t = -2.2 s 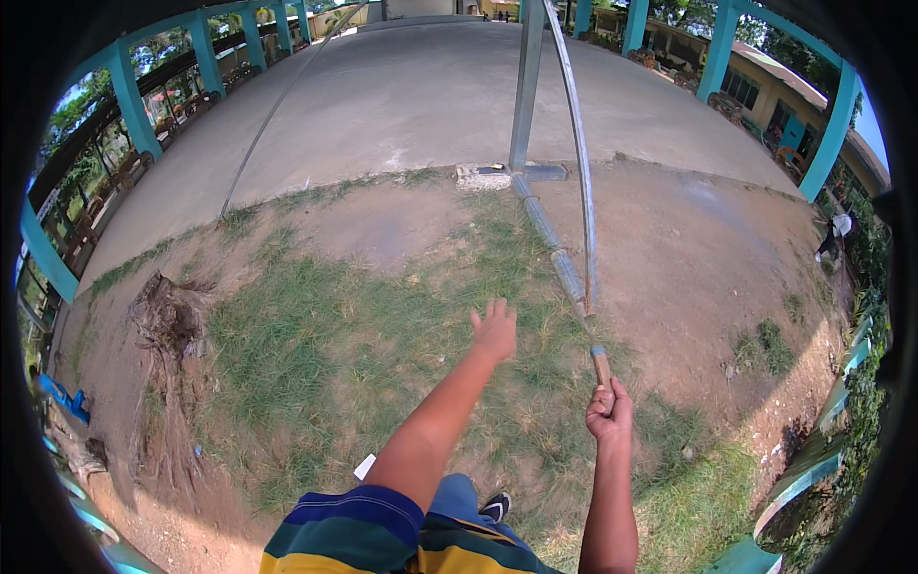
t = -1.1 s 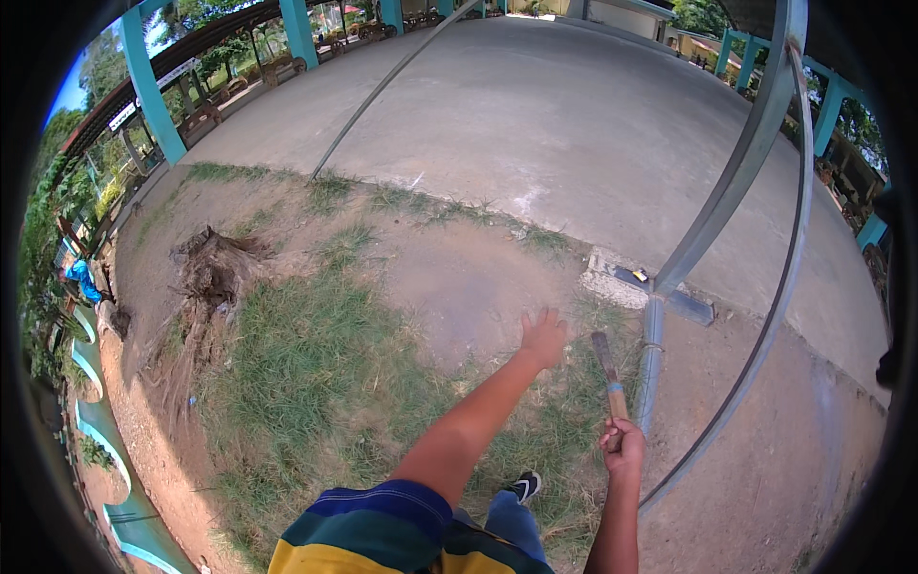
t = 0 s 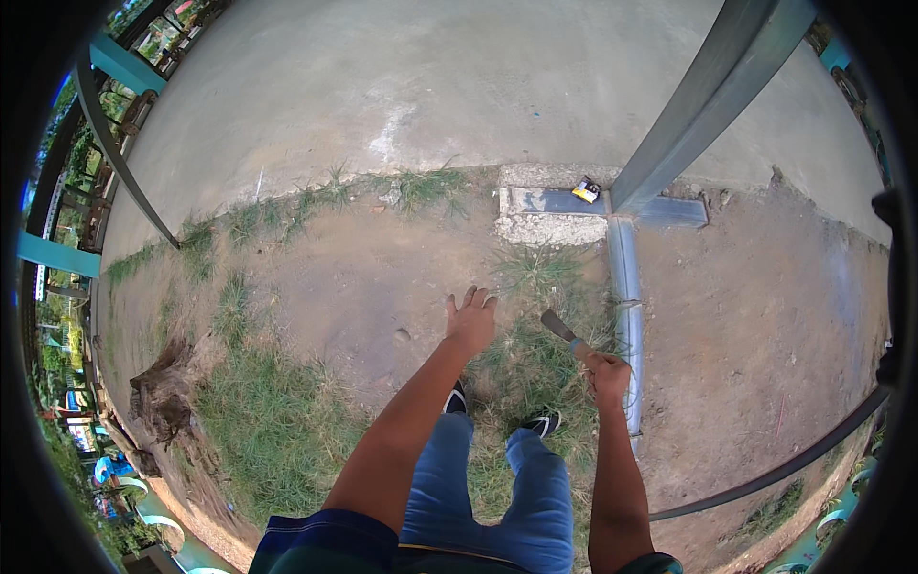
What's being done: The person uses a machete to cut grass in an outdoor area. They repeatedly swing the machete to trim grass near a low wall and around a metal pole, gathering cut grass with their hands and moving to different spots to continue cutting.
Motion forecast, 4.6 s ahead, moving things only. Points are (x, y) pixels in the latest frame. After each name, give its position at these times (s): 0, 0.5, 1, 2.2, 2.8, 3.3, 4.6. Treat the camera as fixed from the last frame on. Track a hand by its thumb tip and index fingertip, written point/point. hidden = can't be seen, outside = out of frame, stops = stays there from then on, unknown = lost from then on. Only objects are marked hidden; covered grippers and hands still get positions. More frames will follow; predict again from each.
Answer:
machete with wooden handle: (574, 342) (568, 296) (562, 292) (553, 300) (582, 318) (550, 301) (565, 309)
tuft of green grass with roots: (541, 273) (541, 273) (541, 273) (505, 261) (506, 255) (508, 259) (508, 267)
left hand: (489, 326)/(492, 301) (527, 304)/(535, 292) (547, 289)/(551, 275) (524, 268)/(525, 262) (525, 263)/(524, 264) (542, 270)/(541, 264) (533, 272)/(532, 271)
right hand: (593, 355)/(593, 358) (577, 313)/(579, 313) (574, 308)/(579, 303) (575, 313)/(575, 313) (602, 328)/(600, 328) (560, 318)/(564, 313) (588, 324)/(586, 320)

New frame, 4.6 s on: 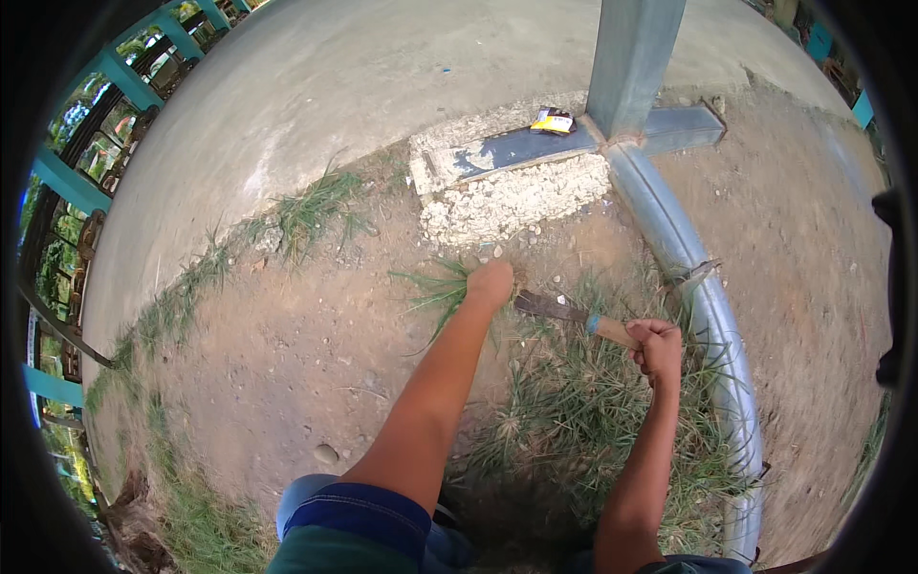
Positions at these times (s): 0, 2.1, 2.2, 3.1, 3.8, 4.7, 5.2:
machete with wooden handle: (585, 320) (641, 334) (634, 331) (570, 324) (620, 326) (532, 319) (634, 338)
tuft of green grass with roots: (459, 287) (453, 310) (456, 309) (453, 296) (438, 287) (447, 290) (440, 298)
left hand: (503, 280)/(503, 280) (496, 280)/(483, 288) (500, 281)/(486, 287) (501, 298)/(498, 273) (476, 278)/(479, 276) (493, 276)/(490, 264) (497, 274)/(486, 271)
right hand: (641, 328)/(632, 324) (680, 336)/(675, 338) (674, 335)/(670, 338) (612, 342)/(616, 332) (666, 341)/(664, 336) (585, 331)/(582, 333) (677, 339)/(673, 340)

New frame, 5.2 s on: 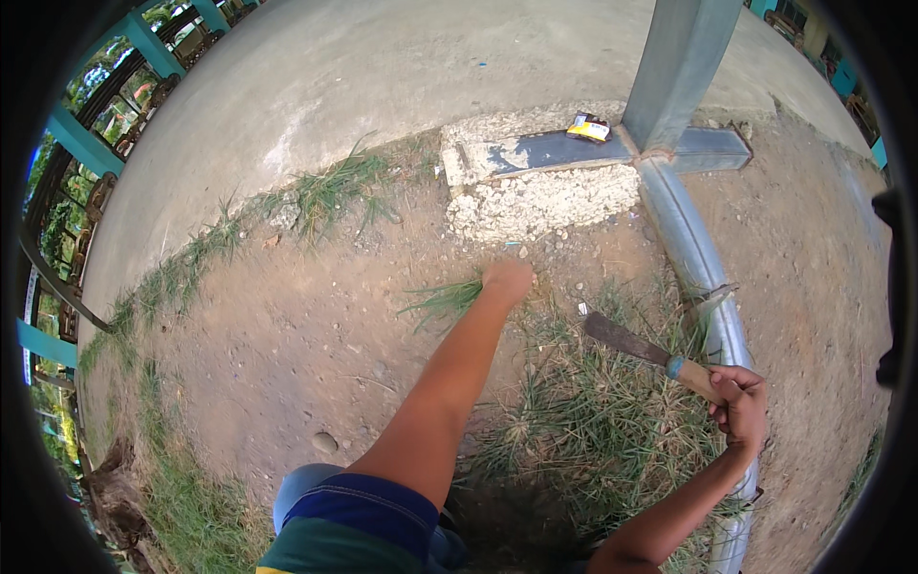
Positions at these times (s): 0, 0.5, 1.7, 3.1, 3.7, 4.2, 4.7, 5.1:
machete with wooden handle: (666, 362) (620, 353) (594, 313) (383, 239) (206, 268) (51, 367) hidden hidden
tuft of green grass with roots: (473, 294) (494, 309) (452, 329) (328, 268) (216, 353) (97, 481) hidden hidden
left hand: (535, 279)/(523, 274) (531, 281)/(519, 284) (451, 290)/(443, 300) (315, 253)/(307, 254) (196, 339)/(199, 346) (82, 471)/(92, 482) unknown
right hand: (707, 367)/(702, 368) (669, 361)/(665, 363) (637, 316)/(642, 309) (389, 236)/(398, 229) (218, 244)/(227, 236) (43, 326)/(51, 318) unknown

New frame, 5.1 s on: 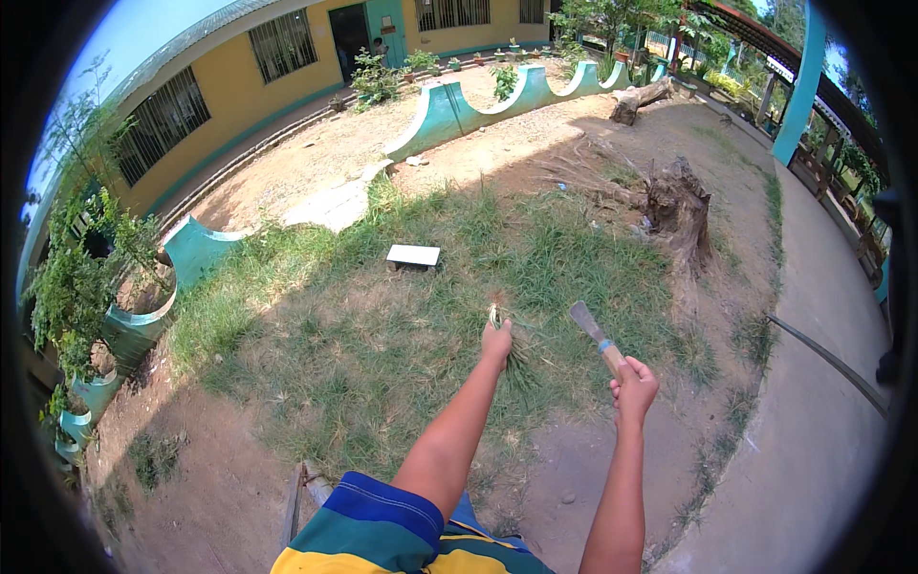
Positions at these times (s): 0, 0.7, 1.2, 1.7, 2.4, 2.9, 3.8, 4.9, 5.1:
machete with wooden handle: (601, 342) (522, 212) (501, 173) (462, 143) (457, 112) (469, 112) (390, 122) (409, 186) (412, 185)
tuft of green grass with roots: (503, 342) (474, 242) (449, 214) (424, 177) (426, 152) (444, 144) (365, 134) (389, 196) (396, 201)
left hand: (507, 321)/(503, 318) (478, 234)/(477, 241) (451, 211)/(451, 216) (428, 179)/(428, 184) (428, 156)/(427, 161) (444, 148)/(441, 154) (369, 141)/(368, 146) (393, 205)/(388, 204) (395, 209)/(392, 210)
right hand: (624, 365)/(627, 360) (544, 225)/(547, 227) (518, 181)/(520, 184) (476, 149)/(479, 152) (472, 116)/(474, 118) (481, 115)/(484, 117) (401, 119)/(403, 120) (412, 181)/(414, 181) (414, 178)/(416, 178)

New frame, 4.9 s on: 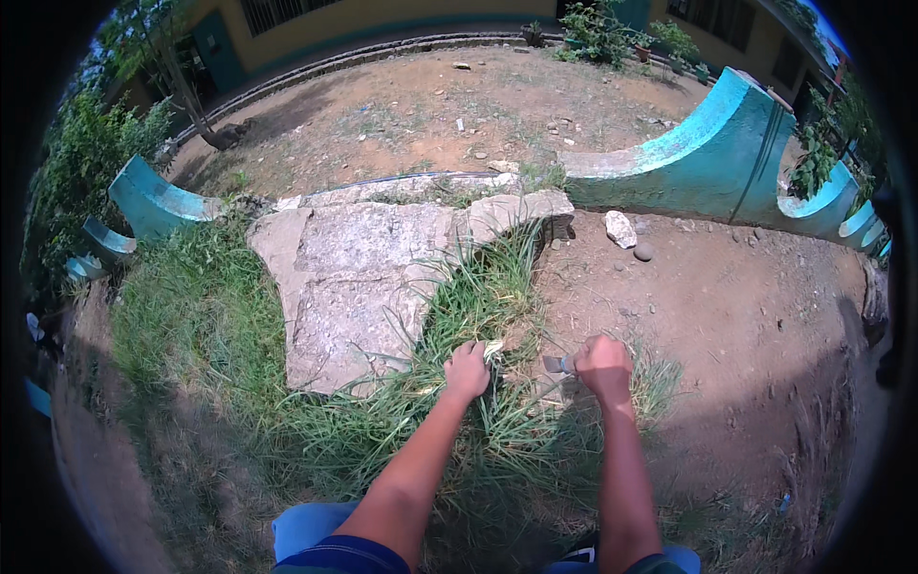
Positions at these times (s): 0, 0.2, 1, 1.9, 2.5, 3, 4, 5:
machete with wooden handle: (569, 366) (579, 363) (571, 371) (564, 370) (569, 326) (502, 409) (539, 393) (546, 395)
tuft of green grass with roots: (486, 369) (500, 388) (480, 427) stops
left hand: (494, 367)/(486, 348) (496, 375)/(492, 362) (472, 401)/(478, 375) (477, 409)/(478, 401) (479, 406)/(470, 379) (466, 422)/(451, 396) (498, 390)/(495, 363) (489, 389)/(484, 389)
right hand: (586, 358)/(594, 358) (599, 351)/(604, 349) (583, 366)/(590, 360) (588, 360)/(598, 354) (598, 366)/(608, 355) (519, 428)/(531, 417) (558, 411)/(563, 410) (582, 405)/(590, 401)

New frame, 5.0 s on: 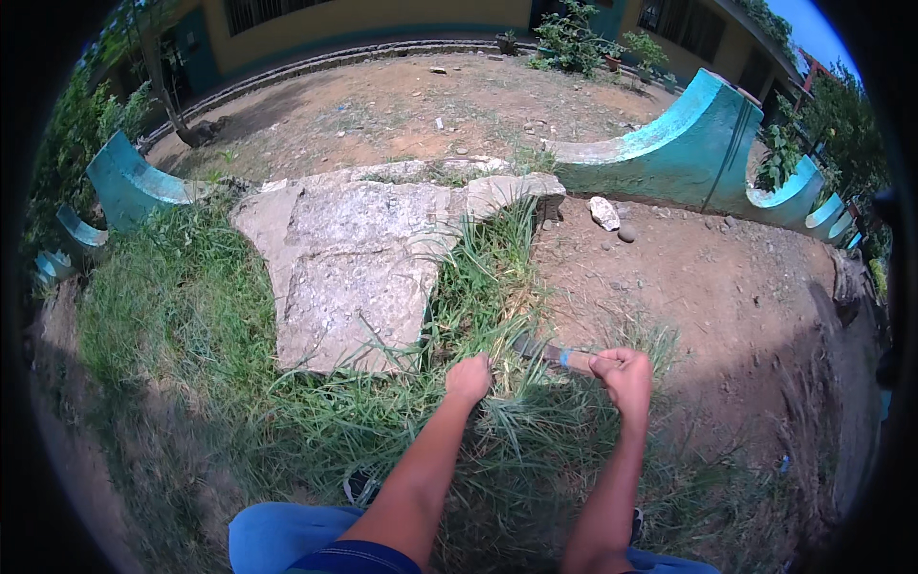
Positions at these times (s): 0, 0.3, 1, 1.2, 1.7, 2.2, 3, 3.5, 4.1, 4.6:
machete with wooden handle: (559, 356) (578, 297) (589, 323) (546, 369) (540, 372) (550, 373) hidden hidden (711, 425) (768, 495)
left hand: (492, 363)/(485, 365) (489, 345)/(484, 313) (461, 371)/(461, 370) (483, 366)/(478, 346) (480, 375)/(475, 355) (477, 380)/(471, 373) (581, 329)/(587, 313) (651, 360)/(658, 331) (726, 393)/(725, 373) (779, 418)/(782, 411)
right hand: (599, 360)/(603, 357) (604, 331)/(612, 324) (611, 347)/(618, 339) (572, 374)/(574, 372) (572, 383)/(570, 383) (590, 382)/(588, 386) (661, 413)/(662, 408) (643, 428)/(641, 425) (717, 441)/(716, 434) (771, 519)/(772, 511)

